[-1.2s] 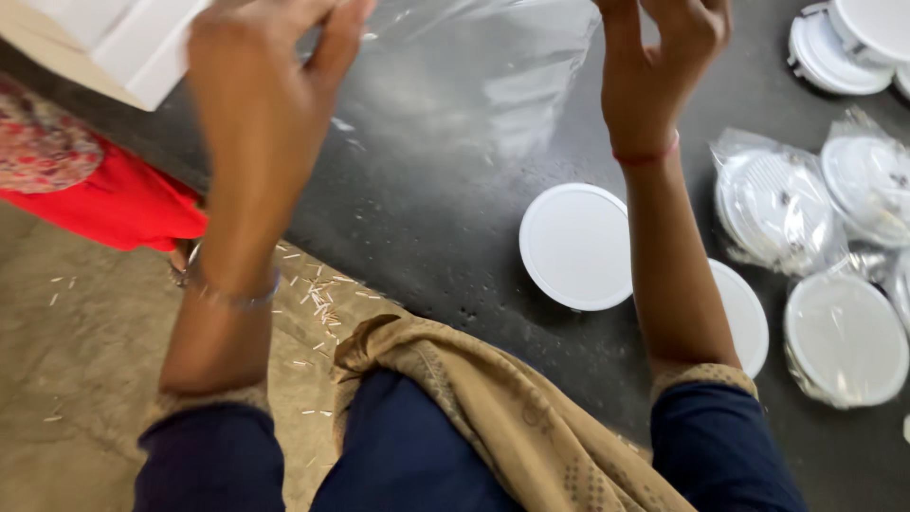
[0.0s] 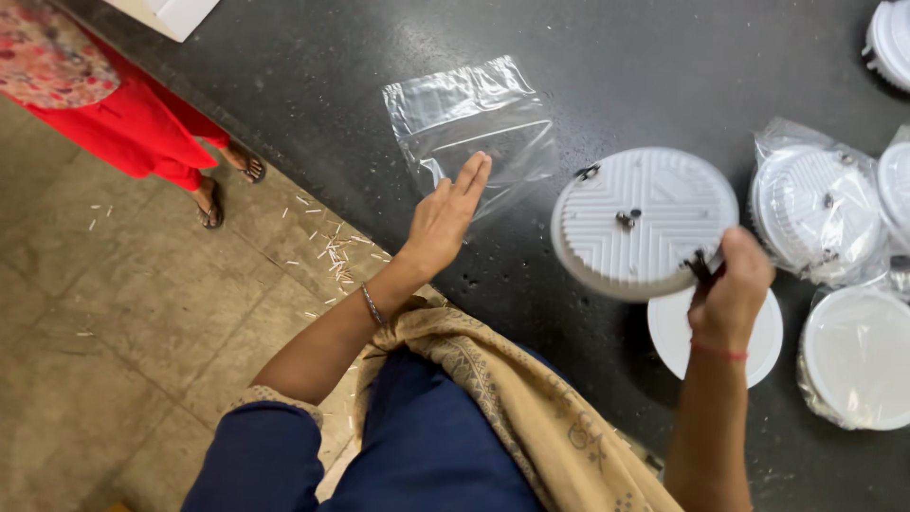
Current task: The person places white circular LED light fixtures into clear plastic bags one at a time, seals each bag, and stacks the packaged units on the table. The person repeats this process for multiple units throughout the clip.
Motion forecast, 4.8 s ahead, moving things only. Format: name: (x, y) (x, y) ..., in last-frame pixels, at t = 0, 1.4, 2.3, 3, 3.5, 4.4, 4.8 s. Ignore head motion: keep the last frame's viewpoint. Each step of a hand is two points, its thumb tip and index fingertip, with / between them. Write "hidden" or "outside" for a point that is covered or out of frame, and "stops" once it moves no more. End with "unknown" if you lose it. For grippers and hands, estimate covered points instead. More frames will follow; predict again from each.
white round LED light fixture: (644, 222) (533, 246) (495, 230) (513, 230) (527, 236) (485, 194) (451, 183)
clear plastic bag: (471, 132) (438, 170) (436, 191) (509, 206) (529, 228) (491, 200) (455, 195)
left hand: (453, 210)/(486, 155) (450, 261)/(507, 210) (531, 166)/(523, 166) (620, 231)/(619, 222) (527, 302)/(499, 264) (477, 292)/(483, 287) (410, 275)/(408, 219)
right hand: (734, 234)/(719, 222) (599, 261)/(582, 256) (552, 247)/(544, 229) (572, 263)/(569, 250) (572, 290)/(563, 265) (529, 239)/(530, 229) (504, 232)/(500, 219)

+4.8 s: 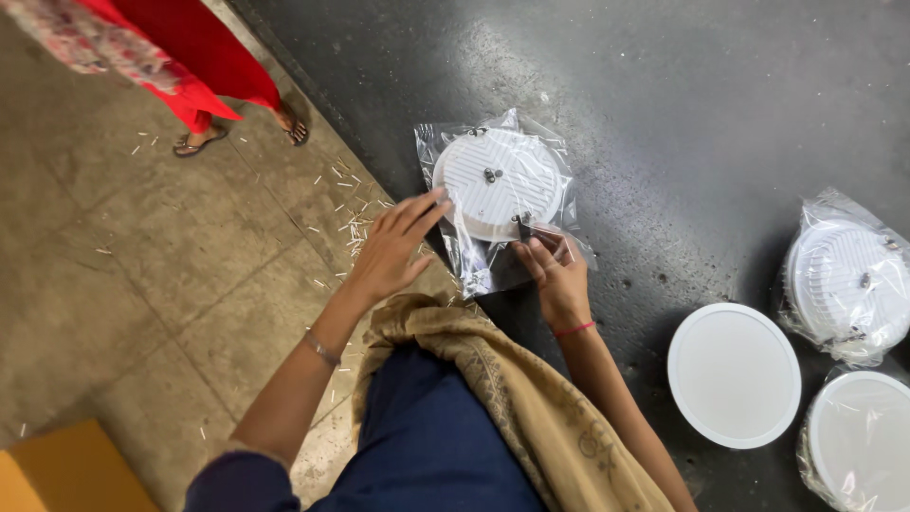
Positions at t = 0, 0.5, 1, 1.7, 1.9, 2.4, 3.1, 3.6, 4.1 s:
white round LED light fixture: (498, 183) (499, 170) (525, 277) (523, 294) (516, 290) (531, 299) (519, 296) (529, 299) (570, 211)
clear plastic bag: (499, 196) (500, 188) (532, 256) (530, 281) (526, 278) (540, 287) (525, 288) (535, 292) (564, 213)
left hand: (437, 263)/(450, 208) (489, 224)/(508, 208) (515, 213)/(516, 207) (555, 227)/(548, 216) (550, 220)/(545, 212) (567, 265)/(546, 237) (556, 245)/(553, 239) (533, 266)/(543, 251) (467, 204)/(477, 151)
right hand: (536, 243)/(535, 230) (540, 239)/(541, 216) (611, 255)/(595, 246) (553, 285)/(552, 261) (549, 278)/(544, 240) (562, 245)/(556, 217) (567, 240)/(555, 231) (557, 252)/(554, 241) (625, 236)/(632, 245)

